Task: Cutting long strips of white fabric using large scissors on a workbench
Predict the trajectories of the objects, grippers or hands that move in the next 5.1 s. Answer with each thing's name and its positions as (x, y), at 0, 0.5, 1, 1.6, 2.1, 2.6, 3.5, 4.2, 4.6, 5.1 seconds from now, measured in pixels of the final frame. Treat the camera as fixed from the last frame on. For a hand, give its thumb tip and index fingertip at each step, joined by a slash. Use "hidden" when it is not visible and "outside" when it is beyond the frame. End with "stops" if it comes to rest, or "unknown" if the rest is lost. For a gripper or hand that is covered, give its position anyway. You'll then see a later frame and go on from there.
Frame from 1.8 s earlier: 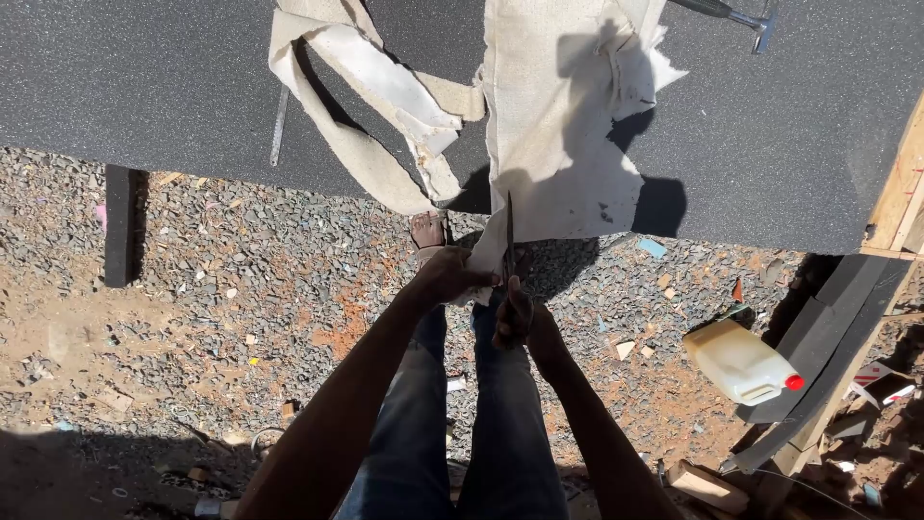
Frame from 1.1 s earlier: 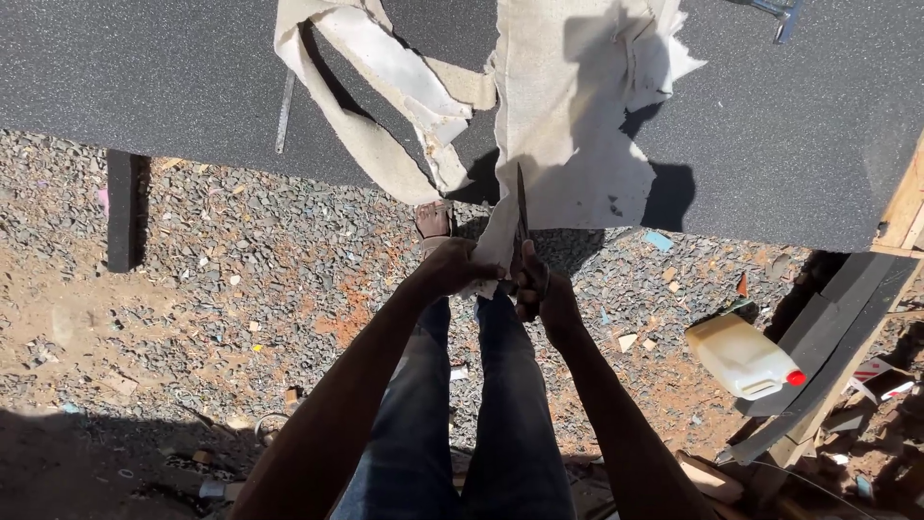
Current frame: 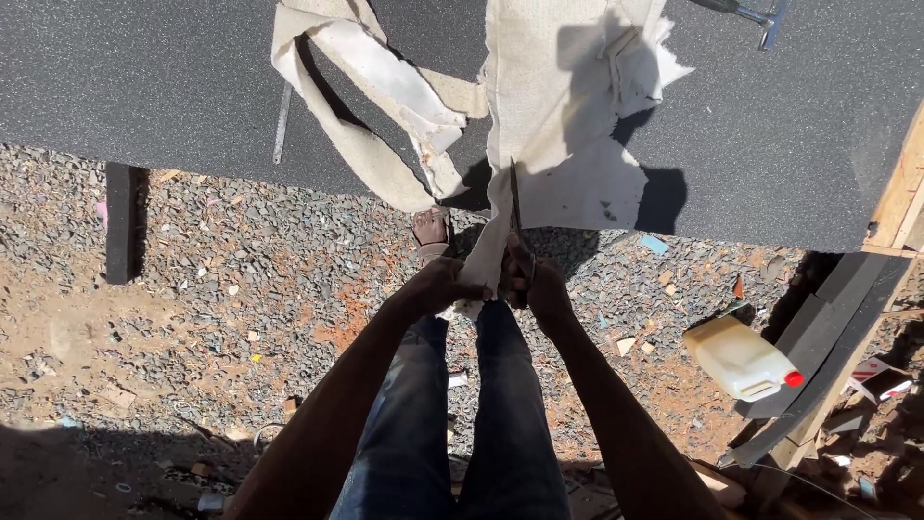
large metal scissors: (517, 228) (519, 213) (518, 200) (523, 195) (525, 201) (530, 206) (564, 213) (568, 208) stops
large ragged white fabric piece: (564, 110) (564, 109) (565, 110) (565, 107) (565, 103) (565, 99) (588, 76) (581, 119) stops
long white fabric strip: (489, 248) (489, 245) (491, 244) (495, 245) (501, 206) (503, 200) (526, 192) (528, 198) stops
left hand: (494, 299)/(466, 297) (492, 304)/(466, 303) (492, 309)/(466, 306) (483, 319)/(462, 310) (487, 241)/(473, 222) (507, 206)/(491, 207) (540, 167)/(519, 196) (541, 176)/(525, 184) (534, 177)/(524, 181) (541, 181)/(522, 180)
right hand: (511, 236)/(509, 273) (513, 219)/(512, 262) (513, 210)/(511, 254) (518, 208)/(512, 249) (522, 205)/(517, 247) (532, 216)/(524, 252) (567, 231)/(562, 262) (571, 223)/(565, 259) (574, 217)/(569, 257) (577, 218)/(570, 259)

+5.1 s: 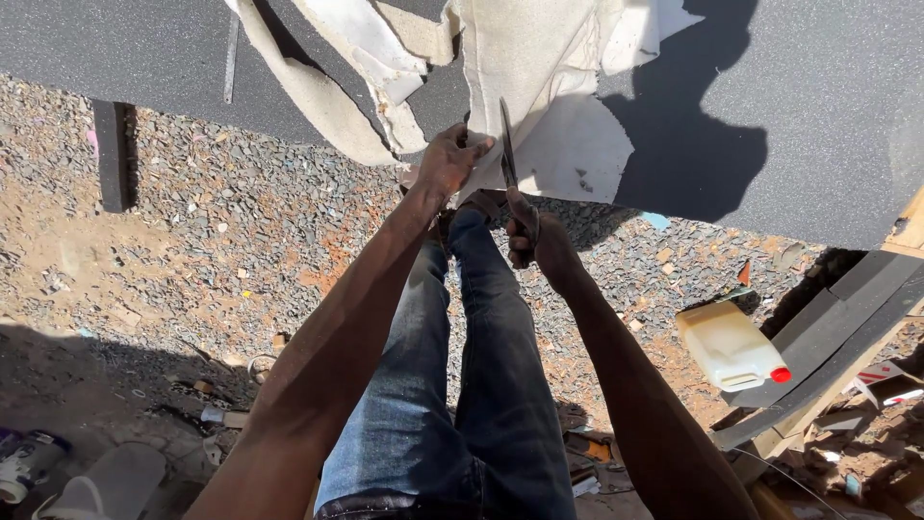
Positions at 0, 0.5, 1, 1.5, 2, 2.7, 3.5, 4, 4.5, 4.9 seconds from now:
large metal scissors: (511, 176) (506, 174) (474, 160) (466, 158) (459, 166) (460, 158) (466, 169) (464, 162) (468, 154) (473, 149)
large ragged white fabric piece: (543, 72) (545, 72) (530, 73) (521, 79) (516, 47) (513, 52) (521, 53) (509, 55) (516, 54) (521, 57)
long white fabric strip: (484, 162) (479, 157) (462, 148) (464, 149) (452, 142) (447, 152) (448, 158) (440, 158) (447, 159) (452, 163)
left hand: (496, 142)/(482, 139) (493, 135)/(475, 147) (478, 123)/(463, 128) (476, 136)/(471, 149) (473, 136)/(465, 153) (468, 149)/(462, 156) (467, 159)/(463, 161) (469, 154)/(462, 164) (466, 170)/(461, 179) (466, 175)/(459, 185)
right hand: (513, 190)/(508, 233) (505, 190)/(498, 234) (471, 179)/(459, 219) (469, 167)/(454, 221) (462, 182)/(453, 228) (467, 173)/(451, 227) (468, 181)/(465, 225) (466, 173)/(464, 217) (468, 163)/(465, 210) (472, 155)/(472, 202)

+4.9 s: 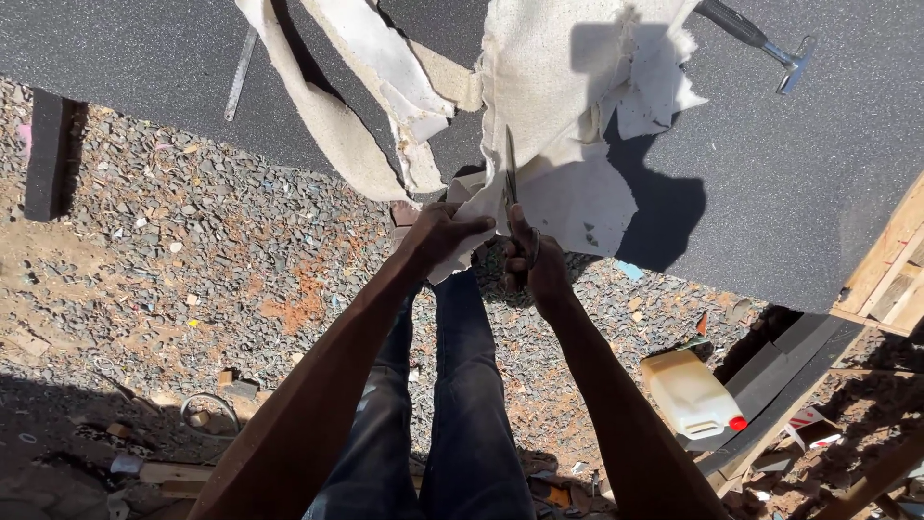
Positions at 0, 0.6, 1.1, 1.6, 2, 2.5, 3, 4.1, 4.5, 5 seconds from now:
large metal scissors: (513, 199) (511, 190) (514, 185) (512, 177) (508, 165) (494, 149) (495, 151) (492, 241) (478, 236) (469, 239)
large ragged white fabric piece: (563, 116) (562, 111) (562, 112) (562, 112) (557, 108) (547, 92) (548, 89) (535, 113) (534, 101) (515, 110)
long white fabric strip: (479, 209) (479, 211) (480, 212) (474, 216) (471, 215) (456, 210) (457, 211) (460, 187) (441, 159) (441, 191)
left hand: (495, 223)/(483, 231) (500, 231)/(485, 239) (499, 241)/(486, 247) (488, 245)/(477, 250) (480, 249)/(470, 257) (459, 252)/(457, 257) (457, 264)/(450, 272) (441, 100)/(438, 141) (447, 69)/(420, 98) (459, 179)/(452, 165)
right hand: (514, 207)/(503, 252) (512, 203)/(501, 250) (521, 200)/(506, 244) (516, 195)/(506, 237) (515, 176)/(502, 216) (506, 157)/(499, 207) (499, 150)/(497, 200) (518, 272)/(495, 321) (480, 262)/(478, 309) (470, 257)/(468, 303)

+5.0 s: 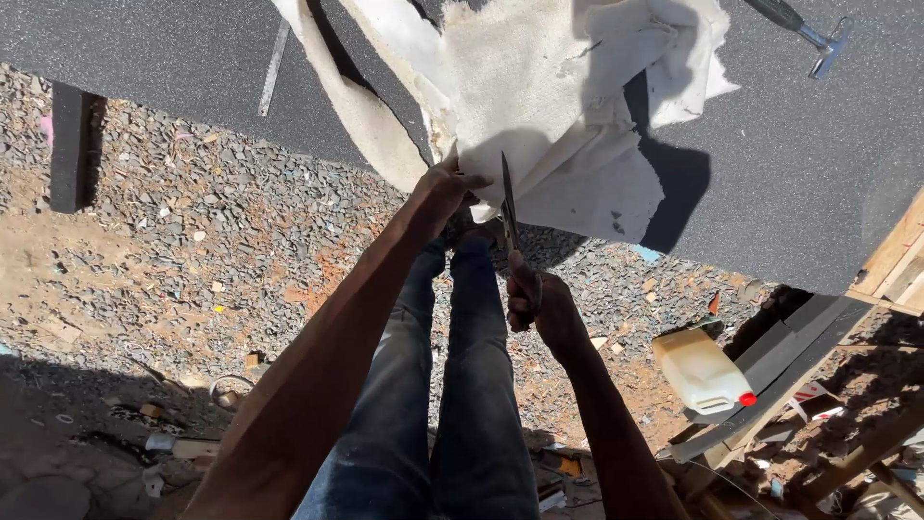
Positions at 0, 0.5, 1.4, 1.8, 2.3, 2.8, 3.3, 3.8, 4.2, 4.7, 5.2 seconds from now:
large metal scissors: (511, 234) (493, 201) (493, 211) (492, 199) (488, 197) (490, 198) (489, 194) (495, 194) (492, 198) (481, 177) (478, 171)
long white fabric strip: (479, 185) (471, 178) (466, 186) (465, 185) (459, 192) (468, 195) (470, 192) (459, 198) (464, 180) (448, 162) (447, 162)
left hand: (499, 174)/(489, 158) (487, 181)/(475, 173) (483, 188)/(472, 186) (483, 192)/(474, 189) (473, 201)/(468, 199) (486, 172)/(459, 158) (485, 189)/(462, 171) (472, 192)/(457, 190) (477, 144)/(467, 171) (462, 149)/(438, 137) (456, 164)/(443, 159)
right hand: (513, 252)/(509, 295) (499, 215)/(496, 264) (497, 228)/(495, 272) (499, 216)/(492, 261) (493, 218)/(495, 262) (495, 219)/(488, 265) (493, 213)/(491, 257) (499, 211)/(497, 254) (502, 214)/(498, 260) (492, 195)/(488, 243) (486, 189)/(488, 234)

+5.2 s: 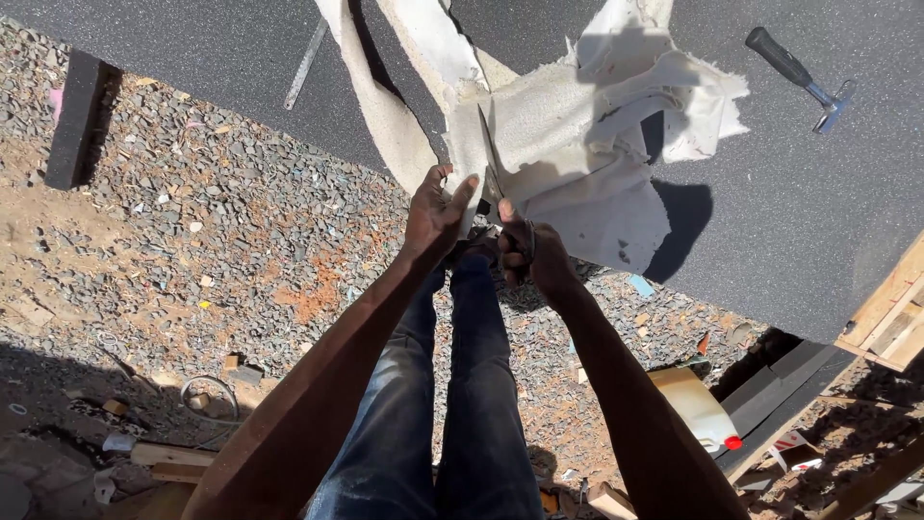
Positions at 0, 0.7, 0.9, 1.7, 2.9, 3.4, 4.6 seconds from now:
large metal scissors: (497, 188) (508, 205) (509, 221) (488, 209) (468, 182) (461, 181) (461, 249)
large ragged white fabric piece: (585, 142) (588, 149) (589, 153) (585, 150) (574, 150) (571, 146) (561, 146)
long white fabric strip: (465, 176) (476, 193) (477, 197) (456, 166) (431, 190) (420, 186) (393, 192)
left hand: (475, 179)/(460, 174) (498, 206)/(485, 202) (488, 159)/(477, 179) (456, 158)/(457, 157) (424, 190)/(428, 193) (410, 191)/(404, 176) (383, 183)/(385, 170)
right hand: (503, 206)/(499, 251) (512, 221)/(511, 266) (520, 240)/(516, 283) (494, 235)/(491, 276) (482, 205)/(473, 243) (476, 205)/(475, 244) (475, 268)/(464, 323)

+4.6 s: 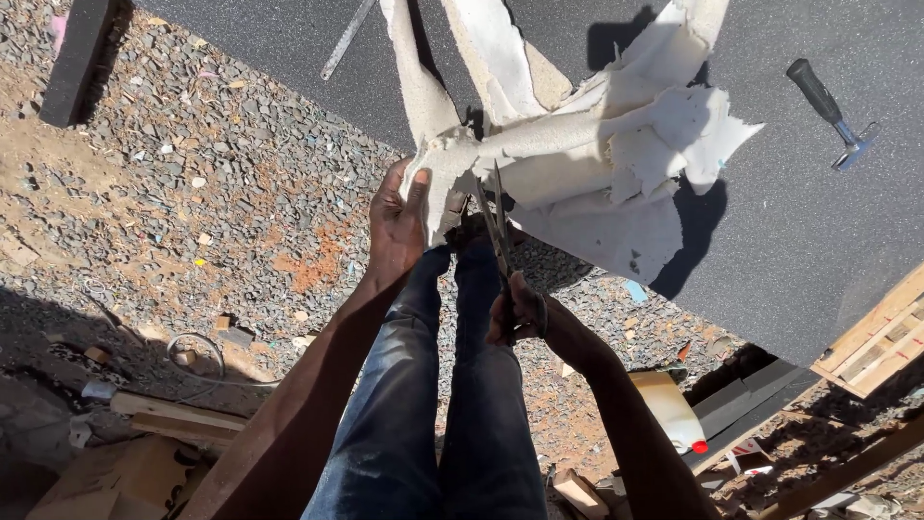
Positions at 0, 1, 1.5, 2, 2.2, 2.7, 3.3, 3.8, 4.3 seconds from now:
large metal scissors: (501, 248) (482, 159) (601, 196) (572, 304) (562, 317) (585, 363) (753, 418) outside outside
large ragged white fabric piece: (599, 152) (608, 148) (618, 153) (618, 153) (607, 160) (682, 184) (736, 422) outside outside
long white fabric strip: (436, 181) (437, 212) (324, 89) outside outside stops
left hand: (427, 171)/(429, 157) (426, 223)/(433, 217) (362, 18)/outside unknown
right hand: (515, 270)/(492, 321) (502, 158)/(461, 213) (622, 214)/(577, 249) (583, 314)/(543, 338) (570, 335)/(530, 354) (579, 372)/(549, 396) (666, 416)/(670, 391) outside outside

